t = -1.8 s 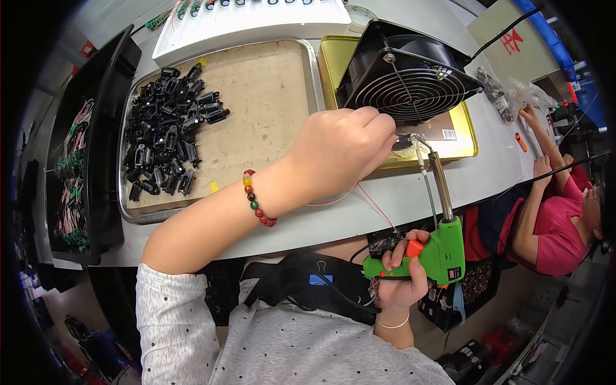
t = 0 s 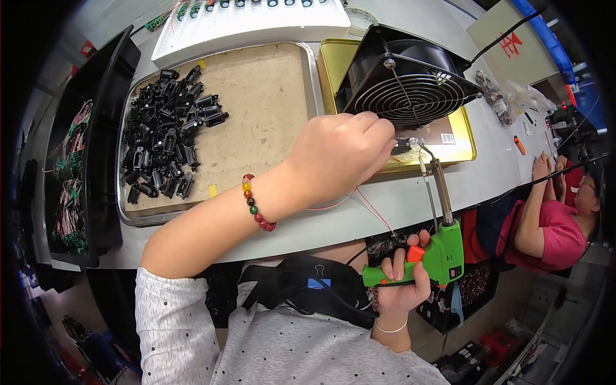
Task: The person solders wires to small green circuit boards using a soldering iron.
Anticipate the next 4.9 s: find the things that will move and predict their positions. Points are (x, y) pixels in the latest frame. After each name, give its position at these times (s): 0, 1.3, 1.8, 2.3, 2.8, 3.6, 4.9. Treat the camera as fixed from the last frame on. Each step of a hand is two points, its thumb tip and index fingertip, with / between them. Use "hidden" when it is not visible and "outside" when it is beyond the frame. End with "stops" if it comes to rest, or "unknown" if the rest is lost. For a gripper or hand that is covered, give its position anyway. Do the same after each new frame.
left hand: (387, 144)/(378, 139) (366, 159)/(372, 148) (381, 158)/(380, 152) (365, 147)/(363, 146) (369, 150)/(360, 148) stops
right hand: (421, 265)/(424, 230) (424, 268)/(428, 234) (428, 272)/(433, 229) (420, 267)/(423, 233) (414, 261)/(416, 229) (409, 261)/(417, 230) (404, 260)/(414, 232)

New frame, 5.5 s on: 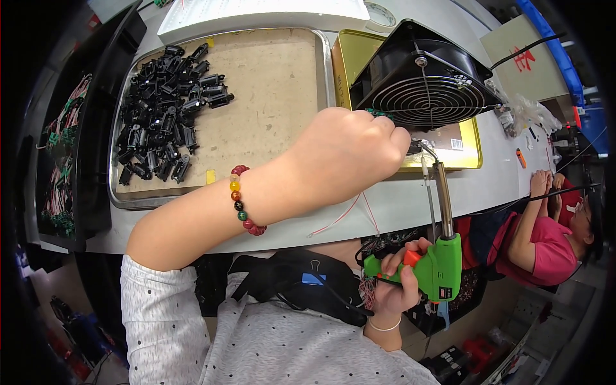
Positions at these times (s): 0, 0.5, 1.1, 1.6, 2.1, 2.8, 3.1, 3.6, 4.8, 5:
green soldering gun: (440, 266) (440, 265) (447, 270) (452, 273) (463, 268) (465, 260) (465, 258) (462, 269) (458, 260) (459, 261)
green circuit board with wires: (375, 115) (375, 114) hidden hidden (90, 53) (64, 107) hidden hidden hidden hidden
black plastic socket: (413, 147) (413, 147) (418, 150) (423, 152) (257, 145) hidden hidden hidden hidden hidden
left hand: (380, 147)/(372, 149) (382, 147)/(374, 148) (392, 153)/(382, 142) (403, 171)/(405, 150) (91, 104)/(106, 96) (54, 98)/(55, 101) (63, 137)/(65, 137) (213, 110)/(212, 98) (239, 145)/(245, 132) (232, 140)/(243, 130)

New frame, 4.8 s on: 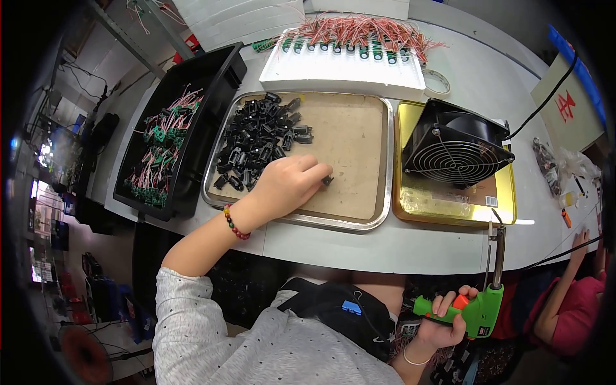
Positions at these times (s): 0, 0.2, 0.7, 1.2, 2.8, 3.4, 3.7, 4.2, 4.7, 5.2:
black plastic socket: (326, 180) (321, 179) (363, 176) (426, 198) (420, 195) stops
black plastic socket: hidden hidden hidden (306, 163) (331, 180) (452, 202) (447, 200) stops
left hand: (318, 183)/(324, 174) (313, 178)/(323, 172) (349, 183)/(349, 175) (414, 199)/(417, 192) (326, 182)/(327, 172) (439, 204)/(440, 195) (434, 203)/(436, 192) (358, 90)/(358, 88) (362, 50)/(362, 49) (379, 55)/(378, 51)

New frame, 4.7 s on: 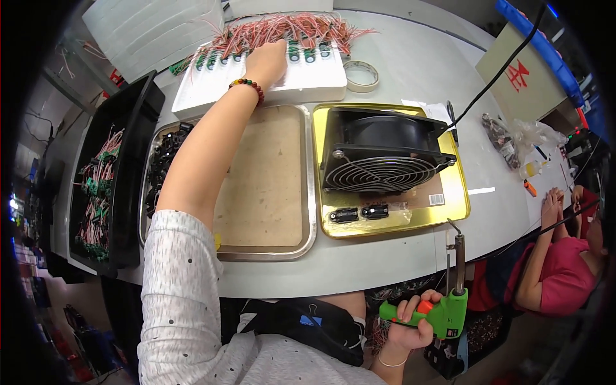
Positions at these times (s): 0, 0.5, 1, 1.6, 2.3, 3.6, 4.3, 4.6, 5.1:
green circuit board with wires: (294, 50) (294, 50) (292, 48) hidden hidden (232, 17) (261, 84) (269, 100) (282, 108)
left hand: (281, 52)/(281, 50) (299, 54)/(298, 49) (302, 51)/(292, 47) outside outside (242, 18)/(243, 18) (239, 62)/(235, 60) (241, 27)/(239, 25) (227, 27)/(237, 32)

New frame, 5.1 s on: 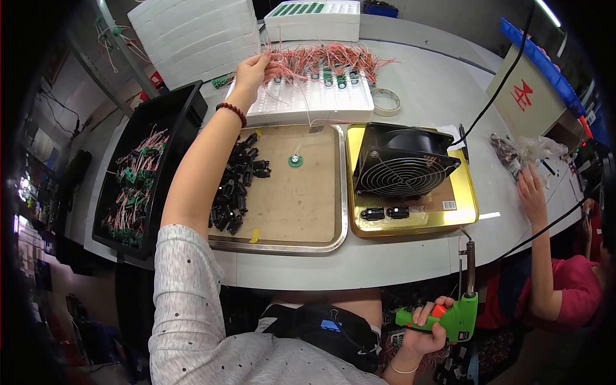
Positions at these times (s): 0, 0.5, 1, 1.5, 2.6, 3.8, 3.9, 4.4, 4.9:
left hand: (269, 51)/(277, 57) (278, 75)/(280, 68) (275, 75)/(279, 71) (276, 73)/(278, 74) (315, 75)/(314, 66) (287, 67)/(288, 65) (284, 67)/(285, 65) (278, 62)/(279, 60) (278, 62)/(280, 61)

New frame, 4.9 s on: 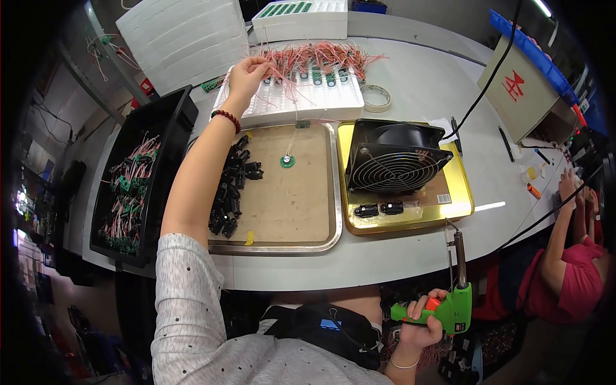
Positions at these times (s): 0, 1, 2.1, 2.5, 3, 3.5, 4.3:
green circuit board with wires: (302, 124) (289, 121) (252, 100) (359, 219) (360, 221) (359, 212) (360, 207)
left hand: (266, 64)/(268, 62) (258, 60)/(256, 60) (241, 84)/(262, 91) (360, 231)/(357, 248) (370, 239)/(369, 235) (361, 227)/(361, 227) (360, 221)/(364, 220)

